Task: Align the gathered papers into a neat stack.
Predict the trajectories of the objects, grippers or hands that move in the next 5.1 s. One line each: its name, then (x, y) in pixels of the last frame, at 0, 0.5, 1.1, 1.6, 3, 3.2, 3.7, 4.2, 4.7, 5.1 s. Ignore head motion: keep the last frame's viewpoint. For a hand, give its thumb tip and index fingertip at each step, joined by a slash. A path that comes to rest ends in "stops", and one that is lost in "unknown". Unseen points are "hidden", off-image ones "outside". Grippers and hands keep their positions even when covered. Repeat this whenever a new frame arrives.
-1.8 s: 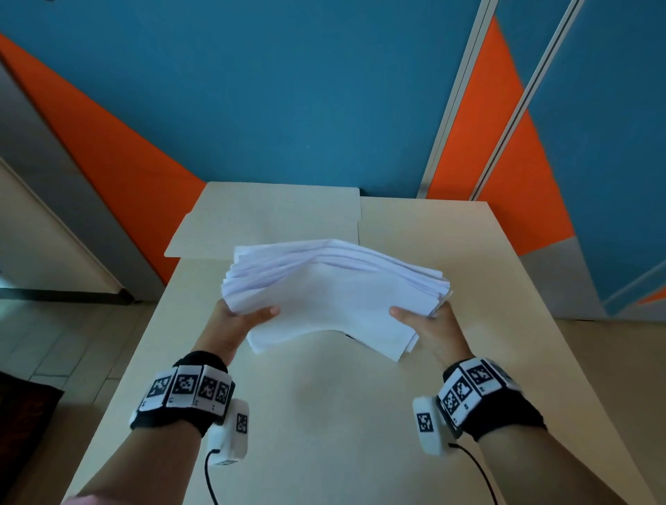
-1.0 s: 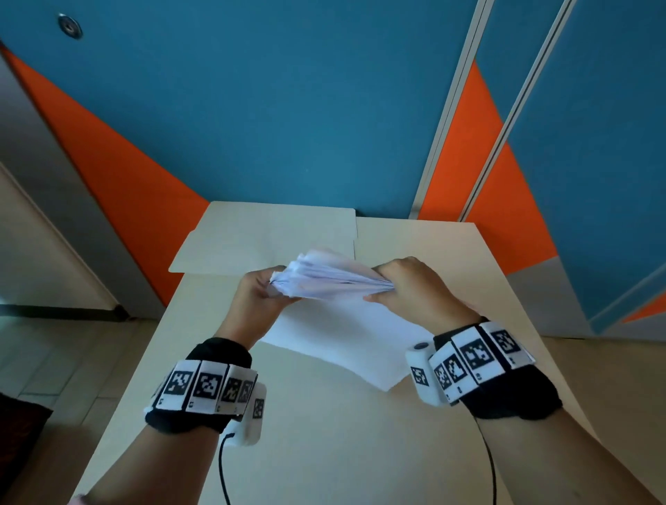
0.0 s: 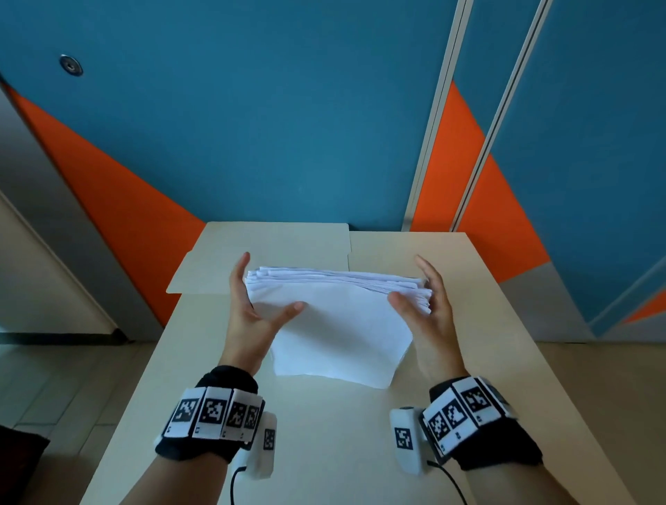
stack of white papers: (338, 325) (334, 327) (336, 324) (342, 334) (341, 328) (341, 329) (341, 325) (346, 328) (347, 351) (351, 313)
left hand: (306, 303)/(253, 251) (292, 297)/(267, 251) (296, 311)/(270, 266) (307, 332)/(300, 302) (296, 307)/(295, 263) (293, 299)/(297, 266) (306, 288)/(308, 279) (311, 281)/(308, 293) (270, 334)/(282, 320) (275, 312)/(289, 313)
right hand: (388, 296)/(410, 257) (412, 274)/(416, 257) (374, 331)/(382, 290) (379, 334)/(384, 307) (410, 267)/(412, 255) (412, 273)/(415, 260) (381, 271)/(396, 270) (375, 284)/(378, 285) (407, 308)/(407, 303) (411, 311)/(414, 291)

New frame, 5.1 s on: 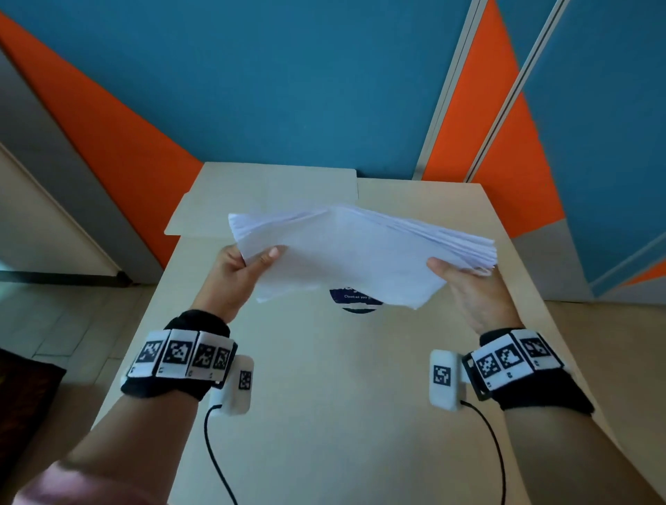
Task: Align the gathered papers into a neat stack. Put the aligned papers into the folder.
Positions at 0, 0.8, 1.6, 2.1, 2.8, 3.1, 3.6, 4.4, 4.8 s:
stack of white papers: (359, 257) (349, 293) (360, 274) (349, 274) (348, 270) (358, 236) (354, 255) (306, 245) (306, 224)
cream file folder: (271, 197) (271, 197) (271, 197) (271, 197) (271, 197) (271, 197) (271, 197) (271, 197) (218, 167)
left hand: (277, 253)/(292, 254) (294, 270)/(292, 262) (283, 239)/(276, 241) (301, 238)/(276, 194) (295, 237)/(301, 234) (301, 208)/(302, 197) (319, 271)/(317, 262) (263, 241)/(269, 247) (187, 229)/(165, 229)
right hand: (426, 257)/(429, 236) (441, 243)/(434, 243) (402, 226)/(402, 223) (408, 238)/(419, 210) (383, 258)/(399, 220) (401, 220)/(408, 216) (389, 271)/(393, 275) (342, 257)/(339, 253) (338, 241)/(335, 241)

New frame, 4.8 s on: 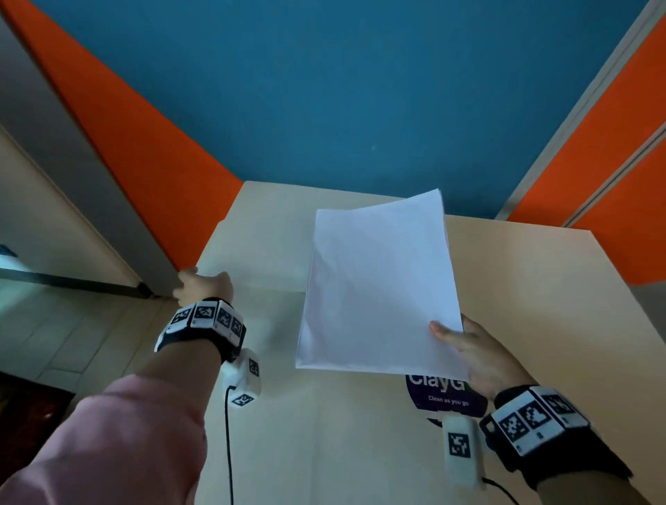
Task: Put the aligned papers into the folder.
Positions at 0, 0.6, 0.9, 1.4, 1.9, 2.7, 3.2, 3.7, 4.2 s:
stack of white papers: (381, 288) (398, 299) (448, 350) (483, 407) (452, 423) (439, 411) hidden hidden hidden
cream file folder: (293, 242) (300, 248) (340, 347) outside outside hidden outside outside hidden
left hand: (223, 276)/(195, 273) (231, 283)/(204, 270) (226, 350)/(197, 330) (204, 487)/(168, 451) outside/(163, 475) outside/(204, 463) outside/(408, 463) (393, 494)/(356, 439) unknown
right hand: (430, 322)/(420, 316) (445, 328)/(436, 320) (518, 404)/(488, 366) (550, 459)/(529, 434) (517, 481)/(501, 457) (517, 448)/(524, 416) (560, 424)/(515, 427) (519, 444)/(506, 435) unknown

